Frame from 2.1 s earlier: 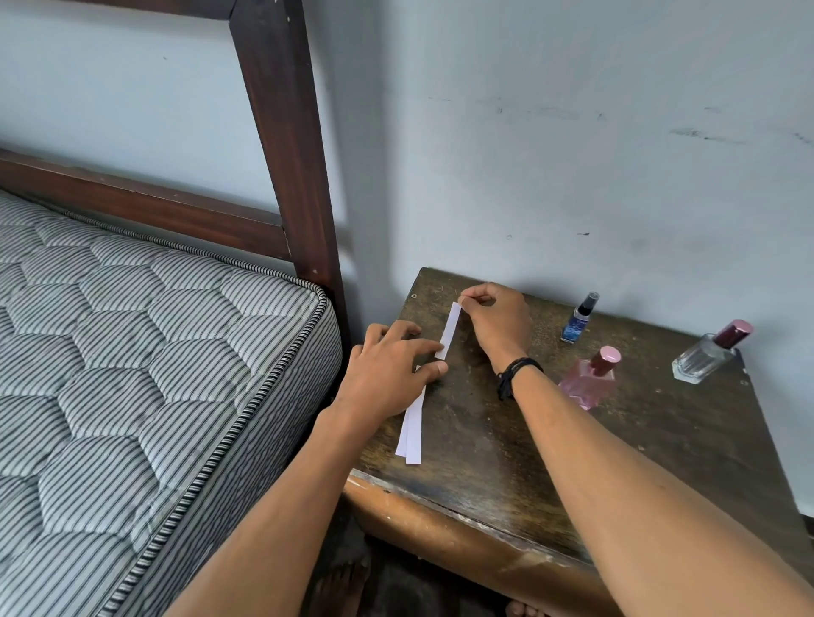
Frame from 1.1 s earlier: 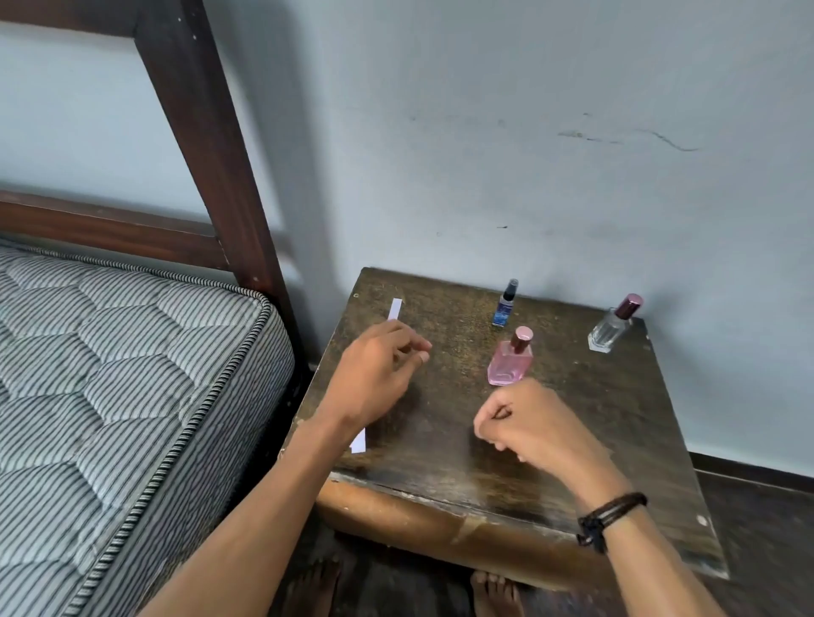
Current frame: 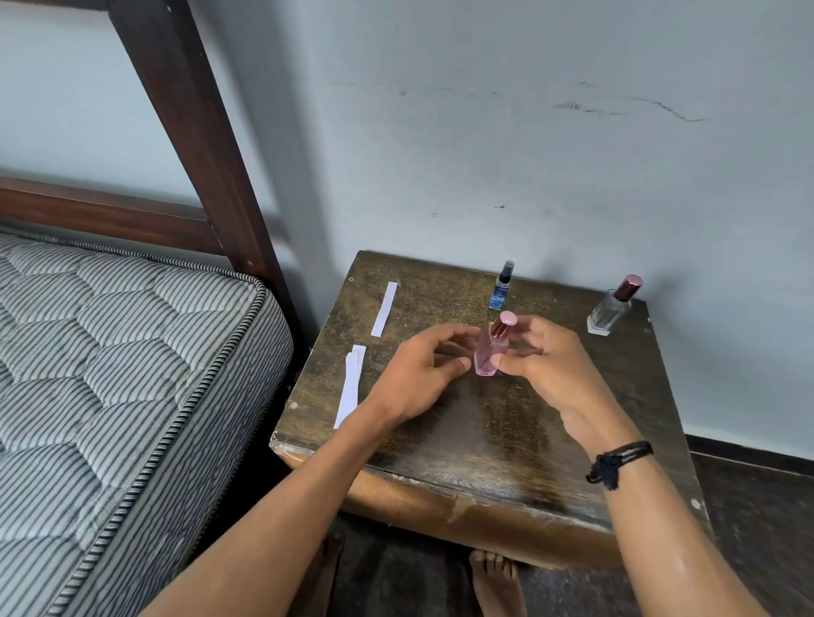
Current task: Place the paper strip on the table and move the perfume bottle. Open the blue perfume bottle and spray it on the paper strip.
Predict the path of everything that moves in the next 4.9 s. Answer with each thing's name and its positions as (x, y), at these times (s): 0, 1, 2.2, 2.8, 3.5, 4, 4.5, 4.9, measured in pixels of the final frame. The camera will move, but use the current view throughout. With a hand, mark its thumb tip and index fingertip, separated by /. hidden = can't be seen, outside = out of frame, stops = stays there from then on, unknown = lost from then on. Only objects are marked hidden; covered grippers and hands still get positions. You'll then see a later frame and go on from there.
pink perfume bottle: (492, 346) (463, 321) (393, 264) stops
left hand: (462, 362)/(478, 335) (459, 344)/(441, 324) (364, 305)/(379, 264) (366, 306)/(375, 268) (333, 306)/(336, 278) (325, 360)/(332, 337) (329, 398)/(335, 362) (344, 403)/(341, 355)
right hand: (494, 366)/(494, 328) (462, 343)/(462, 319) (396, 280)/(396, 255) (396, 281)/(397, 257) (425, 290)/(422, 264) (401, 372)/(390, 368) (349, 422)/(353, 401) (344, 423)/(349, 393)

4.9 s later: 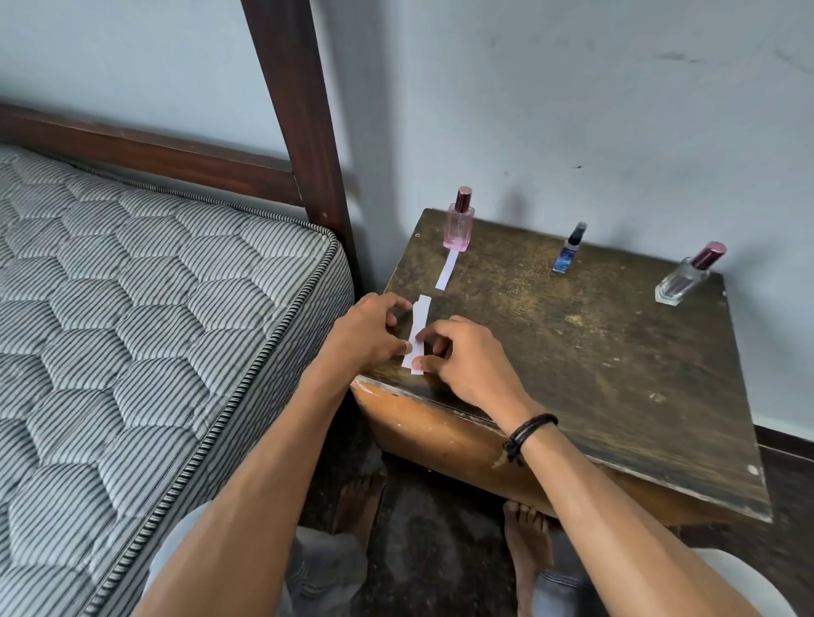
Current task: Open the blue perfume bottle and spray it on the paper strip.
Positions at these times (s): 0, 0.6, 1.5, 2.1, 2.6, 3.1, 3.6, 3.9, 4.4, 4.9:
white paper strip: (418, 335) (430, 318) (511, 332) (537, 340) (539, 345) (536, 352) stops
small blue spray bottle: (568, 251) (568, 251) (568, 251) (568, 251) (568, 251) (568, 251) (568, 245) (565, 256) (540, 304) (543, 306)
small clear bottle cap: (580, 229) (580, 229) (580, 229) (580, 229) (580, 229) (580, 229) (578, 229) (575, 239) (540, 279) (531, 290)
left hand: (411, 346)/(409, 303) (413, 344)/(409, 301) (483, 305)/(486, 303) (506, 312)/(508, 309) (506, 313)/(511, 310) (508, 314)/(514, 310) (497, 312)/(504, 305) (497, 299)/(506, 294) (527, 283)/(525, 274) (522, 284)/(523, 284)
right hand: (411, 362)/(417, 337) (438, 329)/(440, 324) (528, 351)/(521, 345) (564, 362)/(560, 353) (556, 367)/(560, 363) (576, 289)/(582, 282) (552, 254)/(563, 243) (555, 265)/(558, 255) (534, 309)/(533, 292) (534, 301)/(525, 286)

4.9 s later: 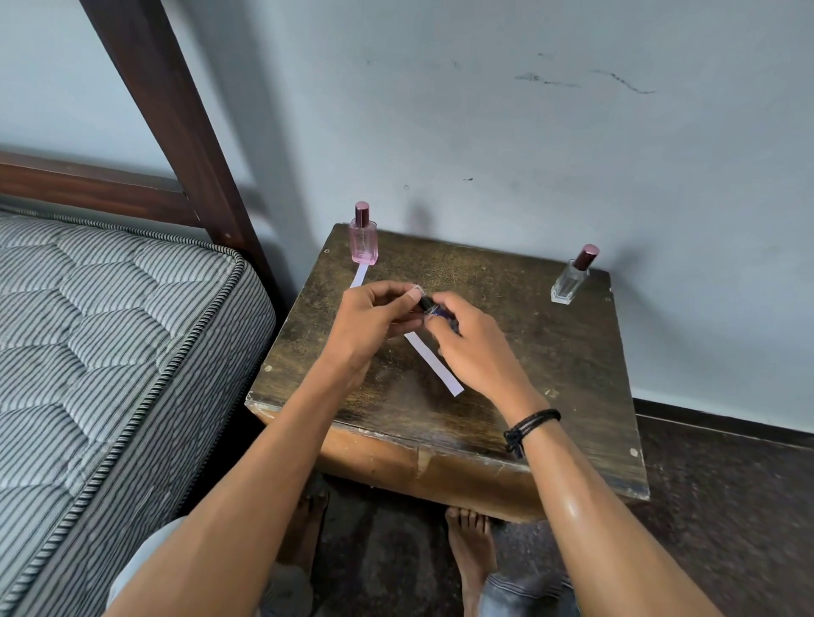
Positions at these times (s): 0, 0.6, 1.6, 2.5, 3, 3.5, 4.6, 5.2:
white paper strip: (434, 363) (434, 363) (434, 363) (434, 363) (435, 363) (437, 365) (438, 367) (414, 367)
small blue spray bottle: (440, 315) (431, 308) (430, 312) (473, 312) (486, 312) (483, 318) (483, 319) (468, 344)
small clear bottle cap: (424, 302) (420, 301) (411, 303) (380, 334) hidden hidden hidden hidden
left hand: (416, 296)/(420, 296) (410, 297)/(421, 296) (402, 301)/(413, 305) (380, 325)/(385, 321) (413, 335)/(402, 325) (417, 336)/(413, 330) (422, 339)/(423, 333) (413, 323)/(429, 318)
right hand: (430, 312)/(423, 297) (423, 302)/(421, 315) (419, 305)/(419, 317) (467, 287)/(445, 283) (477, 286)/(464, 271) (473, 291)/(459, 278) (470, 294)/(458, 281) (454, 329)/(446, 311)

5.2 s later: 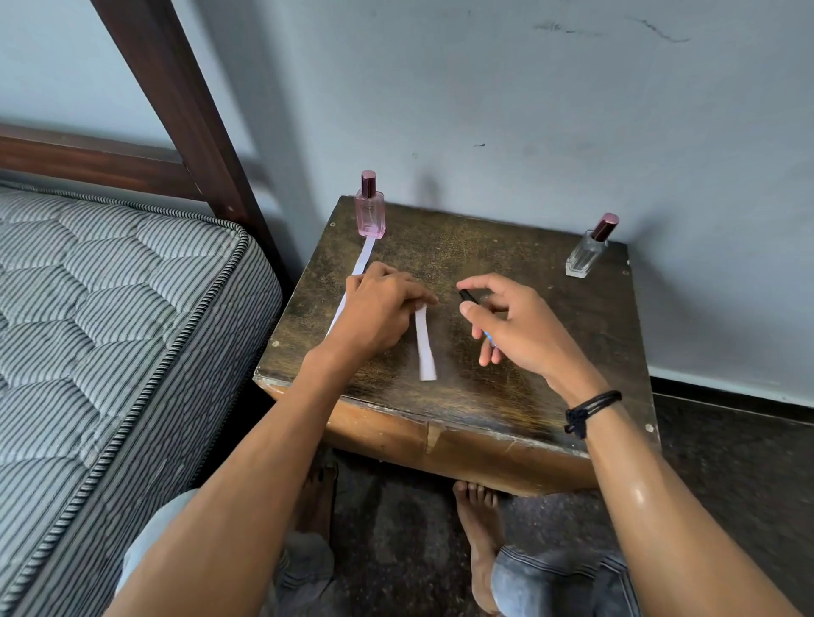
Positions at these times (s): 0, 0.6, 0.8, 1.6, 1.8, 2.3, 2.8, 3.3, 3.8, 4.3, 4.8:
white paper strip: (424, 342) (434, 335) (434, 336) (428, 336) (428, 336) (428, 336) (429, 335) (429, 334) stops
small blue spray bottle: (480, 318) (468, 327) (471, 324) (451, 341) (450, 342) (451, 341) (451, 341) (453, 336) (450, 335) (452, 335) (456, 331)
left hand: (423, 297)/(439, 293) (418, 296)/(417, 292) (421, 295)/(419, 291) (416, 298)/(417, 295) (416, 299)/(416, 296) (415, 298)/(416, 296) (415, 299)/(416, 295) (414, 297)/(415, 294) (415, 284)/(415, 282) stops
right hand: (465, 303)/(457, 284) (460, 301)/(441, 295) (459, 302)/(438, 296) (436, 337)/(429, 321) (435, 336)/(430, 321) (434, 336)/(430, 321) (435, 336)/(432, 323) (438, 330)/(432, 315) (438, 328)/(431, 309) (440, 328)/(437, 312) (444, 320)/(439, 303)

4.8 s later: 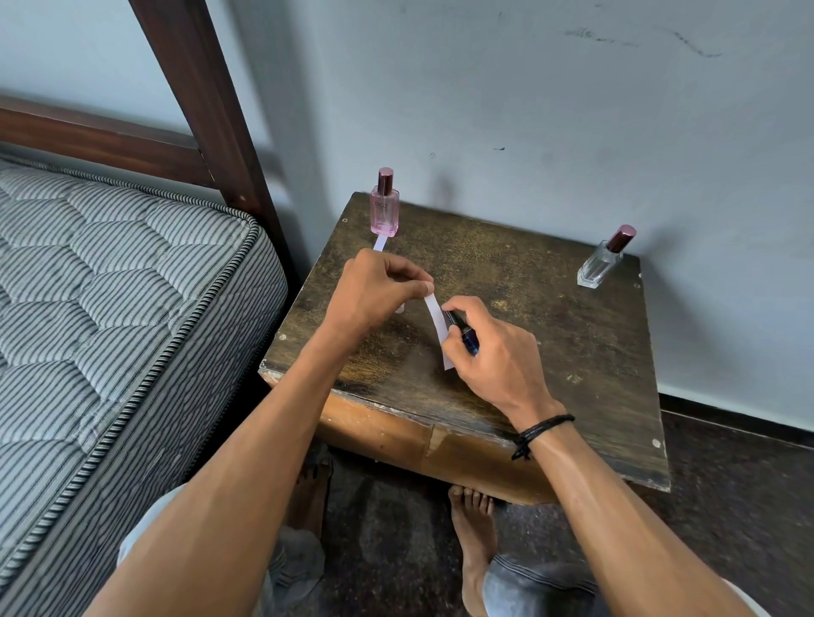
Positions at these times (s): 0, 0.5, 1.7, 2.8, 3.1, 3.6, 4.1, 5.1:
white paper strip: (440, 329) (425, 320) (438, 337) (450, 327) (448, 322) (435, 322) (443, 334) (441, 334)
small blue spray bottle: (467, 335) (466, 338) (482, 312) (487, 298) (488, 298) (489, 297) (488, 298) (457, 310)
small clear bottle cap: (399, 308) (399, 308) (399, 308) (399, 308) (399, 308) (399, 308) (410, 298) (434, 276)
left hand: (430, 286)/(429, 282) (415, 279)/(414, 271) (428, 296)/(429, 291) (446, 291)/(445, 279) (443, 284)/(443, 272) (424, 277)/(425, 269) (428, 294)/(427, 281) (429, 278)/(429, 267)
right hand: (456, 323)/(451, 305) (451, 329)/(446, 309) (468, 304)/(469, 277) (487, 279)/(499, 253) (486, 279)/(498, 252) (488, 278)/(500, 251) (487, 278)/(498, 253) (447, 307)/(454, 288)

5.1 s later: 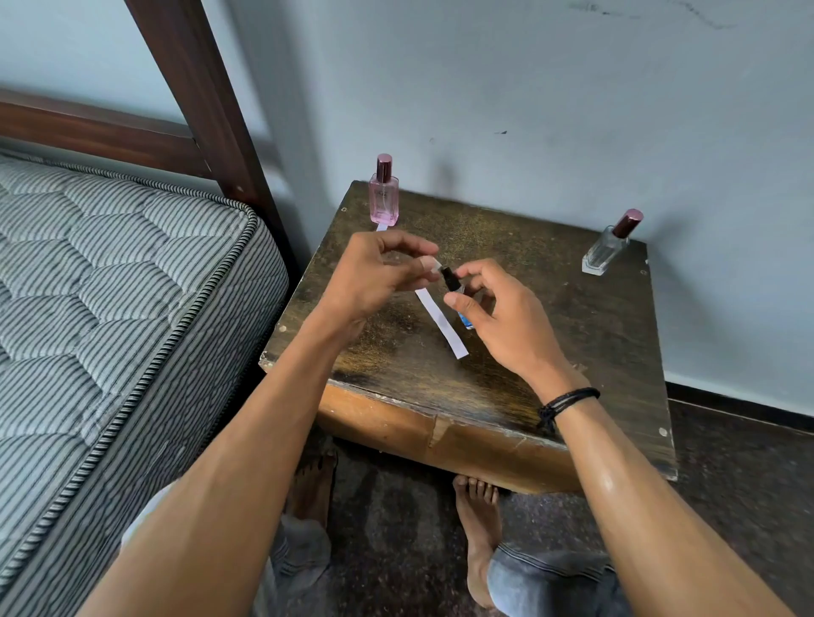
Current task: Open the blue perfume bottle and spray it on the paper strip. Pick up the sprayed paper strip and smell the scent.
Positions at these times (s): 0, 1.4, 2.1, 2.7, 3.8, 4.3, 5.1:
white paper strip: (443, 323) (443, 323) (444, 324) (439, 309) (447, 304) (460, 282) (469, 272)
small blue spray bottle: (459, 299) (476, 291) (515, 285) stops
small clear bottle cap: (435, 265) (457, 282) (526, 264) (531, 260) hidden (521, 269) (521, 269)
left hand: (430, 267)/(430, 256) (451, 279)/(452, 263) (427, 291)/(422, 280) (430, 266)/(435, 261) (450, 267)/(445, 237) (442, 270)/(444, 251) (449, 296)/(451, 291)
right hand: (448, 296)/(456, 277) (455, 296)/(461, 282) (508, 282)/(516, 270) (508, 287)/(517, 256) (460, 271)/(470, 262) (471, 260)/(476, 260) (494, 242)/(496, 246)

